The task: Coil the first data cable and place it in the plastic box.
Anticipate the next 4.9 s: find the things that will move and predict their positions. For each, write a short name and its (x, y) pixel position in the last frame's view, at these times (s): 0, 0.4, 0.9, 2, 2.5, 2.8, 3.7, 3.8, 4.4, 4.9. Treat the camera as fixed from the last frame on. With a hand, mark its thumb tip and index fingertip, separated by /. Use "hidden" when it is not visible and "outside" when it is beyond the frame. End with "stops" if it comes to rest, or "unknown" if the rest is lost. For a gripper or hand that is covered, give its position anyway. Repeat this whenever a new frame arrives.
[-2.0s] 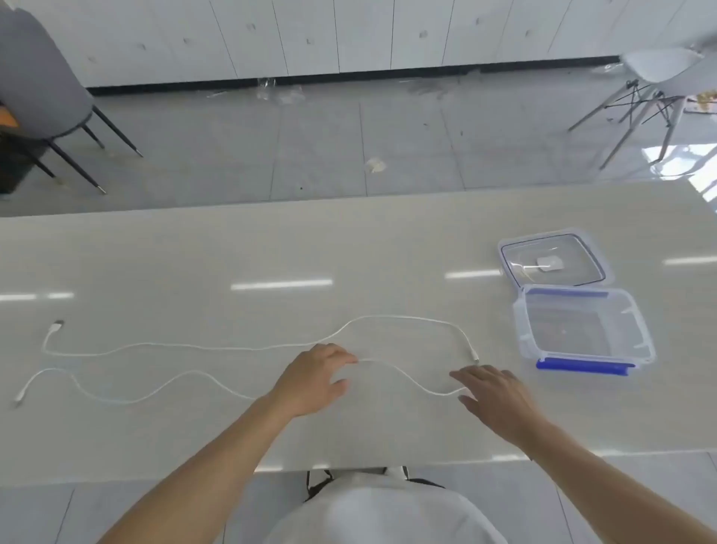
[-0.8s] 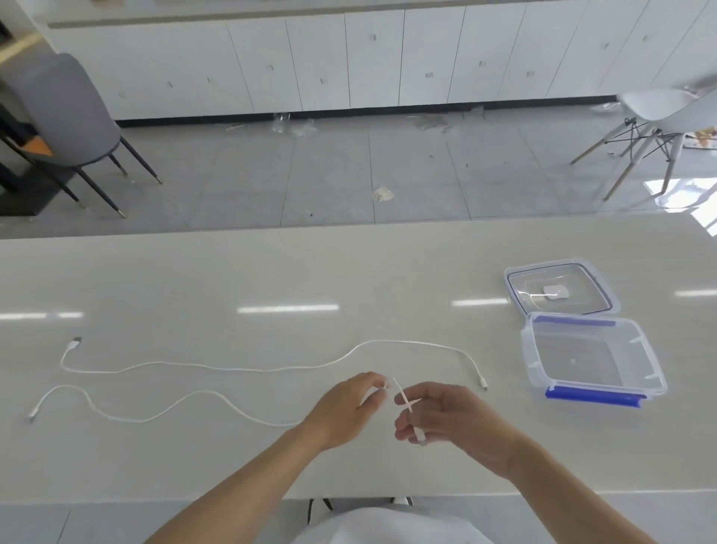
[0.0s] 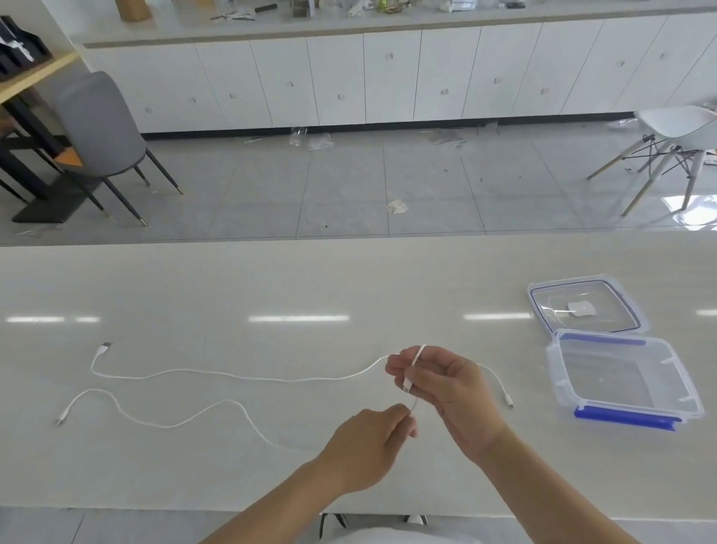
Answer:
white data cable: (263, 437) (391, 407) (391, 390) (396, 388) (398, 382) (406, 358) (391, 396) (392, 397) (411, 348) (397, 351)
left hand: (409, 416)/(408, 433) (380, 389)/(372, 395) (373, 354)/(375, 365) (368, 358)/(363, 365) (376, 341)/(376, 355) (394, 360)/(393, 390) (368, 357)/(362, 363) (366, 352)/(362, 358) (392, 377)/(394, 399) (386, 379)/(378, 389)
right hand: (409, 375)/(400, 362) (404, 407)/(393, 412) (394, 397)/(369, 394) (400, 387)/(384, 397) (393, 378)/(379, 387) (398, 341)/(382, 338) (393, 383)/(372, 401) (392, 384)/(367, 402) (408, 333)/(383, 327) (397, 363)/(398, 376)

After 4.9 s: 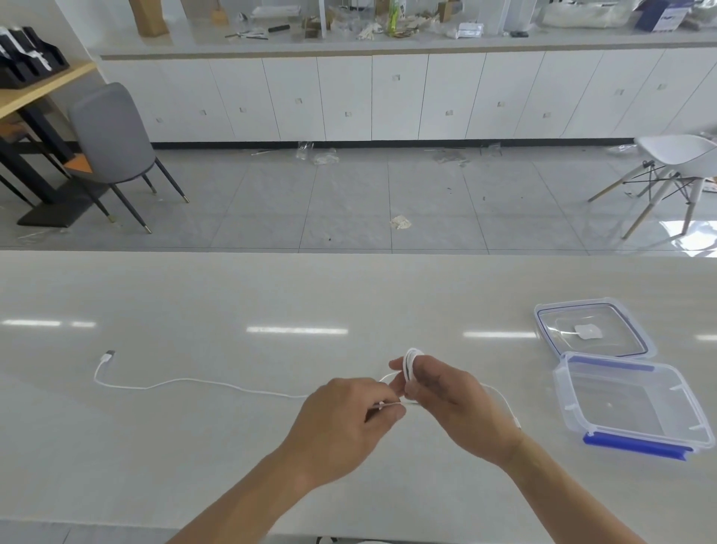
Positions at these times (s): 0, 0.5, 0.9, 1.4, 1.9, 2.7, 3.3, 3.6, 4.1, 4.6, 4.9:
white data cable: (410, 370) (406, 398) (414, 364) (412, 349) (402, 378) (391, 419) (408, 417) (408, 407) (391, 399) (393, 404) (394, 408)
left hand: (401, 399)/(391, 409) (376, 352)/(374, 360) (401, 366)/(406, 391) (407, 397)/(415, 411) (397, 392)/(385, 398) (387, 385)/(384, 368) (398, 377)/(416, 379) (401, 400)/(414, 372) (376, 382)/(395, 382) (383, 399)/(393, 405) (395, 399)/(386, 391)
right hand: (410, 382)/(411, 396) (409, 388)/(387, 404) (412, 355)/(384, 348) (404, 359)/(391, 338) (401, 383)/(386, 383) (390, 415)/(391, 434) (406, 400)/(404, 415) (407, 392)/(408, 413) (388, 401)/(386, 411) (396, 398)/(391, 389) (401, 391)/(395, 407)

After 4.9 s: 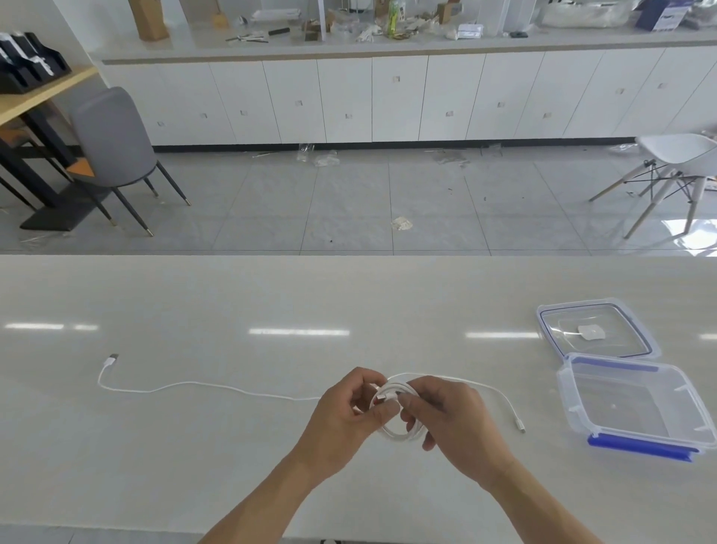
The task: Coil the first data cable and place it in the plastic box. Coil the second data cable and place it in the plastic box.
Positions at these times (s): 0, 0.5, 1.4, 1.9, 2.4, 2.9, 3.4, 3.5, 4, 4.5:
white data cable: (398, 411) (395, 423) (419, 447) (493, 475) (528, 473) (523, 474) stops
white data cable: (299, 399) (299, 399) (299, 399) (299, 399) (299, 399) (299, 399) (299, 399) (299, 399) (433, 363) (439, 380)
left hand: (398, 402)/(389, 393) (375, 388)/(378, 397) (401, 431)/(398, 427) (481, 452)/(479, 451) (513, 457)/(517, 454) (505, 460)/(503, 444) (474, 402)/(481, 393) (480, 400)/(488, 386) (465, 393)/(478, 389) (483, 379)/(478, 381)
right hand: (405, 394)/(399, 410) (401, 417)/(393, 424) (433, 450)/(431, 434) (516, 479)/(507, 468) (544, 475)/(535, 464) (543, 478)/(539, 465) (525, 417)/(522, 404) (518, 416)/(522, 407) (527, 425)/(513, 410) (525, 426)/(512, 421)

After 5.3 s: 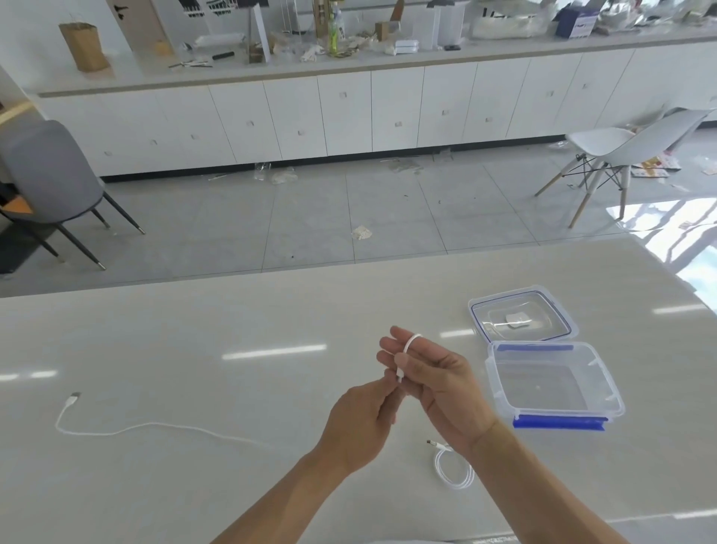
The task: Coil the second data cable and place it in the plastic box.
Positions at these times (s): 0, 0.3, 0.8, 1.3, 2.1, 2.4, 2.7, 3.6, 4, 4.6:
white data cable: (406, 361) (415, 379) (390, 401) (385, 380) (382, 354) (382, 380) (381, 389) (395, 341) (380, 379) (381, 386)
left hand: (399, 387)/(401, 407) (392, 403)/(385, 417) (368, 376)/(363, 380) (363, 348)/(368, 363) (378, 386)/(382, 406) (361, 372)/(353, 380) (350, 344)/(347, 350) (378, 387)/(391, 400) (357, 368)/(353, 378) (352, 342)/(353, 356)
right hand: (396, 361)/(389, 337) (404, 361)/(392, 347) (385, 392)/(368, 412) (375, 381)/(359, 386) (377, 363)/(377, 371) (377, 374)/(368, 390) (373, 375)/(346, 388) (380, 349)/(369, 348) (376, 368)/(362, 388) (371, 361)/(343, 378)

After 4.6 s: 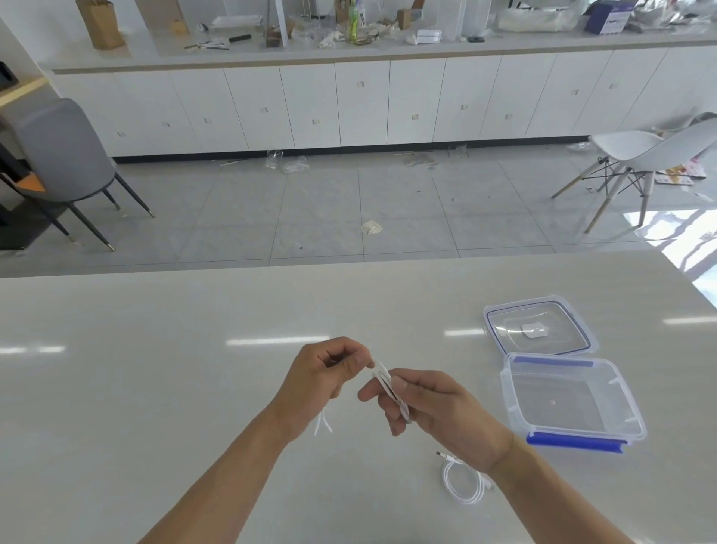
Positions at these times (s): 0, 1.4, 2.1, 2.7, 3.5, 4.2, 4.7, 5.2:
white data cable: (391, 391) (390, 382) (409, 331) (389, 373) (404, 383) (405, 382) (389, 380) (390, 385)
left hand: (370, 353)/(371, 368) (376, 357)/(371, 366) (385, 365)/(396, 383) (394, 374)/(385, 383) (376, 360)/(385, 360) (392, 384)/(402, 373) (374, 373)/(381, 376) (376, 379)/(385, 376)
right hand: (391, 375)/(360, 391) (387, 373)/(369, 382) (397, 338)/(390, 307) (388, 363)/(395, 396) (413, 390)/(405, 388) (408, 393)/(405, 390) (393, 382)/(389, 376) (398, 388)/(396, 387)

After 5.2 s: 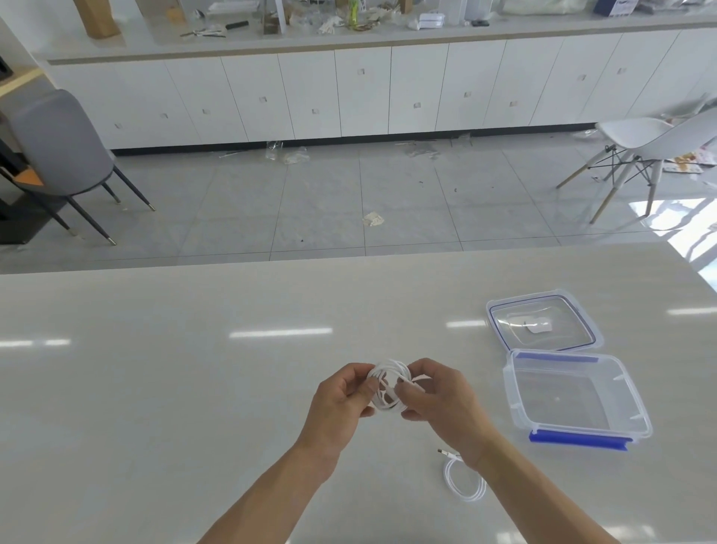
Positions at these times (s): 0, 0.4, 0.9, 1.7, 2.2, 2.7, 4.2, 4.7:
white data cable: (390, 385) (387, 389) (381, 393) (383, 409) (394, 410) (394, 414) (558, 411) (555, 385)
left hand: (376, 378)/(385, 375) (376, 380)/(388, 380) (368, 379)/(377, 377) (372, 401)/(382, 394) (379, 412)/(391, 401) (369, 405)/(386, 401) (542, 404)/(536, 402) (541, 382)/(538, 376)
right hand: (399, 388)/(396, 387) (397, 400)/(391, 391) (397, 407)/(393, 401) (401, 420)/(398, 415) (411, 416)/(407, 412) (403, 403)/(398, 415) (575, 410)/(575, 400) (564, 383)/(566, 375)

